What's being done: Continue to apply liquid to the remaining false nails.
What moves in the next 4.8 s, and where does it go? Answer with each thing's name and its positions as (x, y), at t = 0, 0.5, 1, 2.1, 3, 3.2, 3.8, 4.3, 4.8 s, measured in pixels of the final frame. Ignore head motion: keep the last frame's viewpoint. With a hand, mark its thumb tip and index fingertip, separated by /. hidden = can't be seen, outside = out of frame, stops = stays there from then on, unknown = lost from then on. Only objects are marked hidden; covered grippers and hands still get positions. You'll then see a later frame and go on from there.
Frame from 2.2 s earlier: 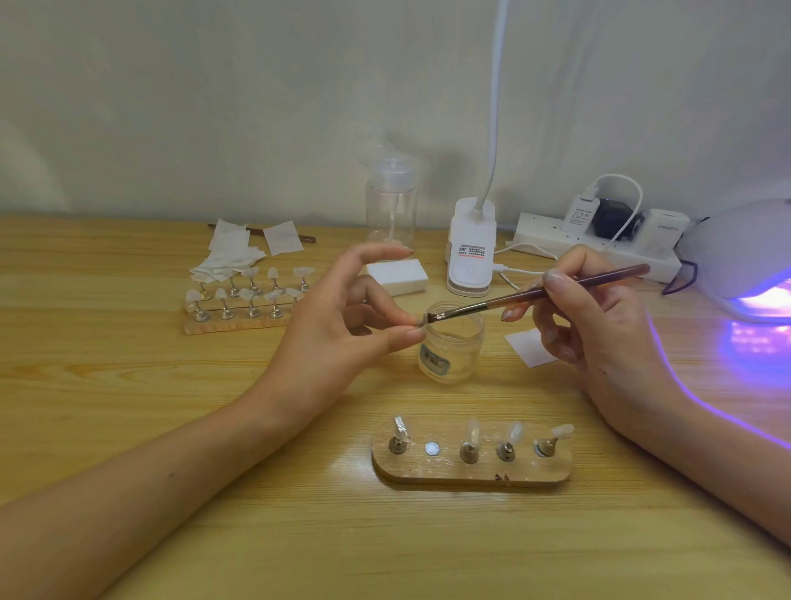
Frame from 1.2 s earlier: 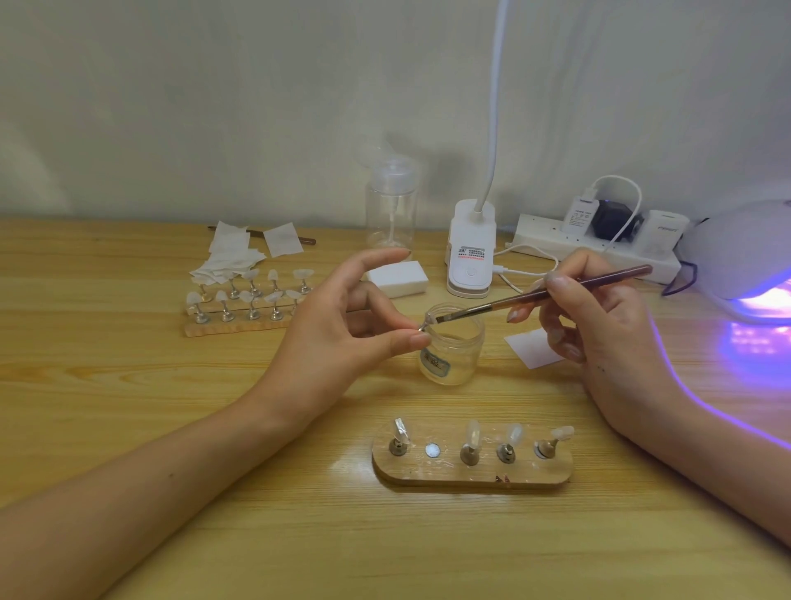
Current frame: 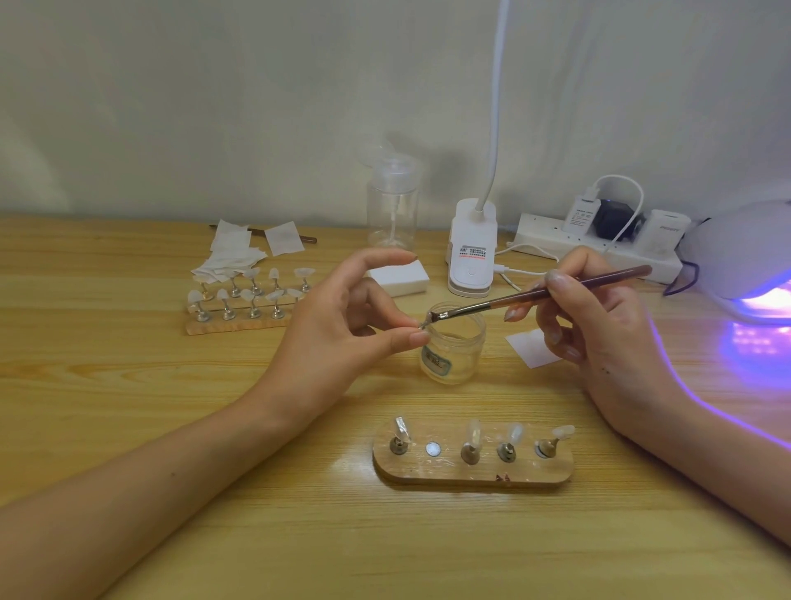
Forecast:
left hand: (431, 338)/(416, 256) (428, 328)/(424, 255) (423, 324)/(425, 253) (425, 318)/(430, 257) (427, 325)/(431, 258) (427, 326)/(431, 258) (429, 324)/(429, 259) (428, 326)/(425, 264) (437, 331)/(425, 266)

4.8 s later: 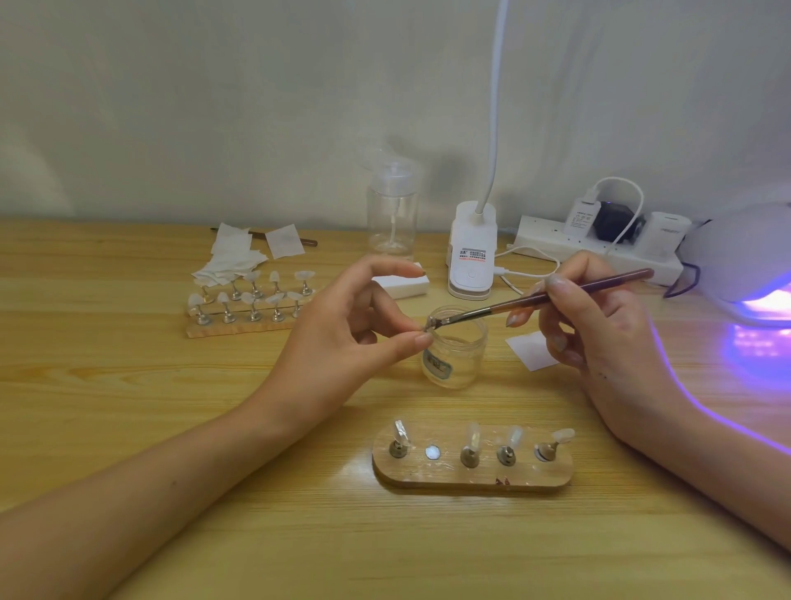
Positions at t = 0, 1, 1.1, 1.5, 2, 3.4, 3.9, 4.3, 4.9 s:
brown-handled nail brush: (541, 298) (542, 300) (551, 293) (549, 295) (547, 293) (543, 298) (552, 296) (567, 295) (569, 295)
false nail on metal stand: (428, 329) (428, 327) (428, 325) (427, 326) (427, 328) (429, 328) (419, 320) (475, 455) (442, 439)
left hand: (437, 334)/(424, 269) (427, 330)/(429, 269) (427, 330)/(429, 268) (427, 328)/(429, 270) (427, 327)/(432, 270) (427, 329)/(433, 268) (425, 324)/(413, 251) (483, 437)/(515, 272) (453, 438)/(490, 304)
right hand: (548, 274)/(557, 295) (550, 273)/(561, 296) (559, 268)/(572, 291) (557, 271)/(572, 293) (555, 269)/(573, 294) (550, 273)/(564, 297) (561, 271)/(569, 293) (572, 272)/(580, 294) (570, 274)/(587, 294)

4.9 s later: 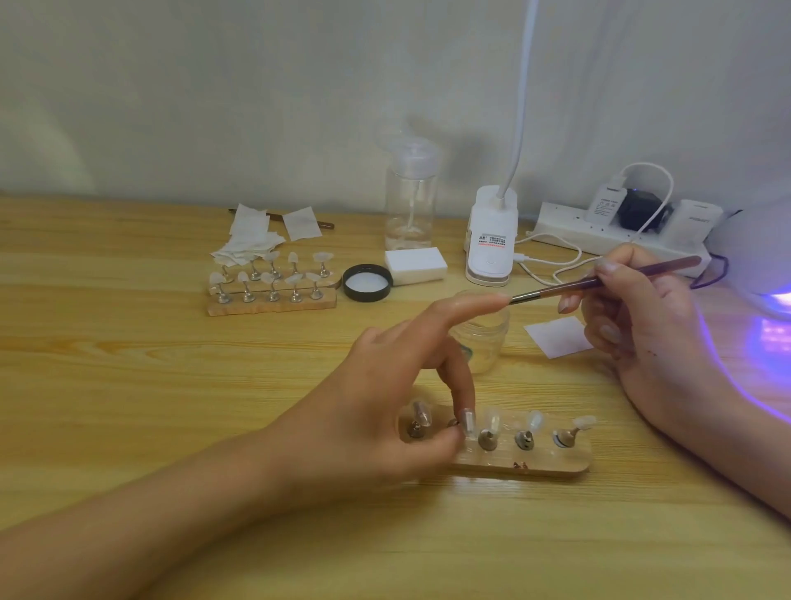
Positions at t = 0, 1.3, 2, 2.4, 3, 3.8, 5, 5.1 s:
brown-handled nail brush: (593, 282) (591, 275) (586, 269) (569, 274) (561, 279) (555, 283) (563, 284) (571, 278)
false nail on metal stand: (489, 435) (501, 352) (427, 291) (445, 305) (450, 308) stops
left hand: (471, 420)/(514, 287) (512, 353)/(530, 213) (443, 295)/(429, 221) (447, 310)/(439, 232) (449, 309)/(444, 235) (451, 309)/(448, 238) (464, 320)/(451, 247) (464, 321)/(451, 248)
right hand: (594, 261)/(613, 281) (604, 246)/(597, 256) (590, 244)/(603, 268) (577, 250)/(592, 276) (572, 253)/(583, 278) (565, 253)/(581, 281) (571, 258)/(583, 280) (578, 253)/(590, 277)

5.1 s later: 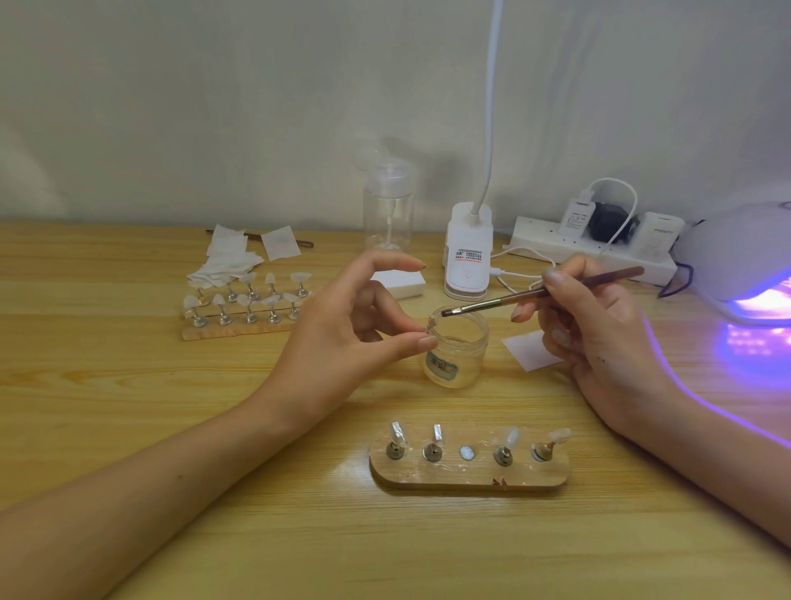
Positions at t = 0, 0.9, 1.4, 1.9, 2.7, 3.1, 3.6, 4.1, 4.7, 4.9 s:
brown-handled nail brush: (543, 292) (526, 297) (522, 301) (537, 293) (536, 290) (531, 294) (536, 296) (533, 294) (540, 290) (536, 296)
left hand: (440, 339)/(426, 266) (422, 323)/(421, 264) (423, 328)/(419, 265) (426, 329)/(422, 266) (424, 327)/(423, 264) (424, 327)/(424, 264) (427, 328)/(423, 267) (433, 340)/(424, 272) stops
right hand: (547, 268)/(560, 291) (506, 277)/(525, 299) (507, 278)/(525, 302) (547, 266)/(557, 288) (543, 266)/(551, 288) (540, 267)/(548, 291) (540, 269)/(553, 291) (543, 268)/(553, 290) (549, 263)/(558, 288) (543, 271)/(552, 292)

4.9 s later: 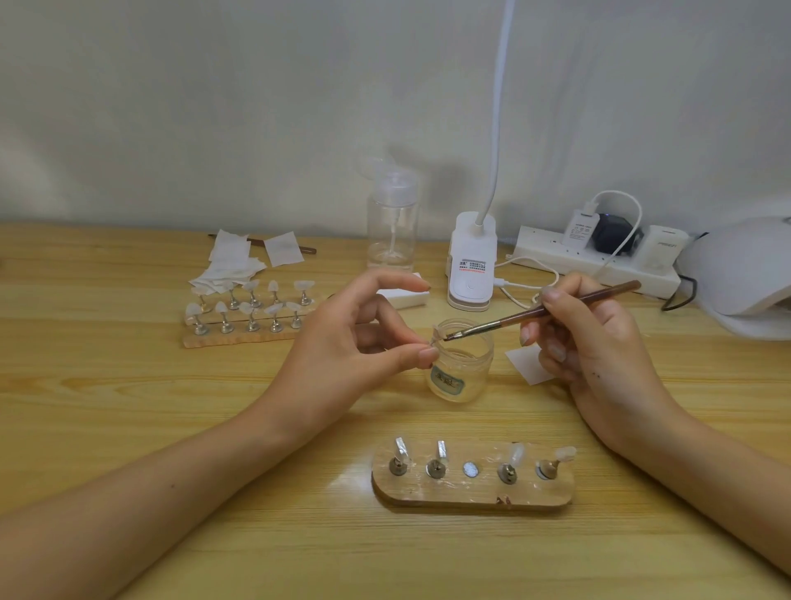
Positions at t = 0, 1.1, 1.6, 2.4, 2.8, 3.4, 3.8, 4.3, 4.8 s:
brown-handled nail brush: (541, 310) (543, 307) (543, 312) (540, 309) (541, 312) (557, 300) (555, 301) (545, 305) (540, 308)
false nail on metal stand: (435, 343) (436, 340) (436, 341) (435, 341) (431, 336) (433, 299) (437, 335) stops
left hand: (438, 354)/(428, 287) (439, 353)/(430, 288) (440, 352)/(429, 285) (431, 346)/(430, 286) (426, 340)/(423, 276) (435, 301)/(409, 222) (436, 334)/(430, 270) (434, 334)/(431, 272) (431, 333)/(430, 279)
right hand: (549, 286)/(558, 307) (550, 285)/(557, 306) (547, 288)/(559, 307) (550, 287)/(561, 309) (549, 289)/(559, 307) (573, 277)/(566, 292) (567, 275)/(579, 300) (558, 284)/(568, 306) (547, 283)/(556, 307)

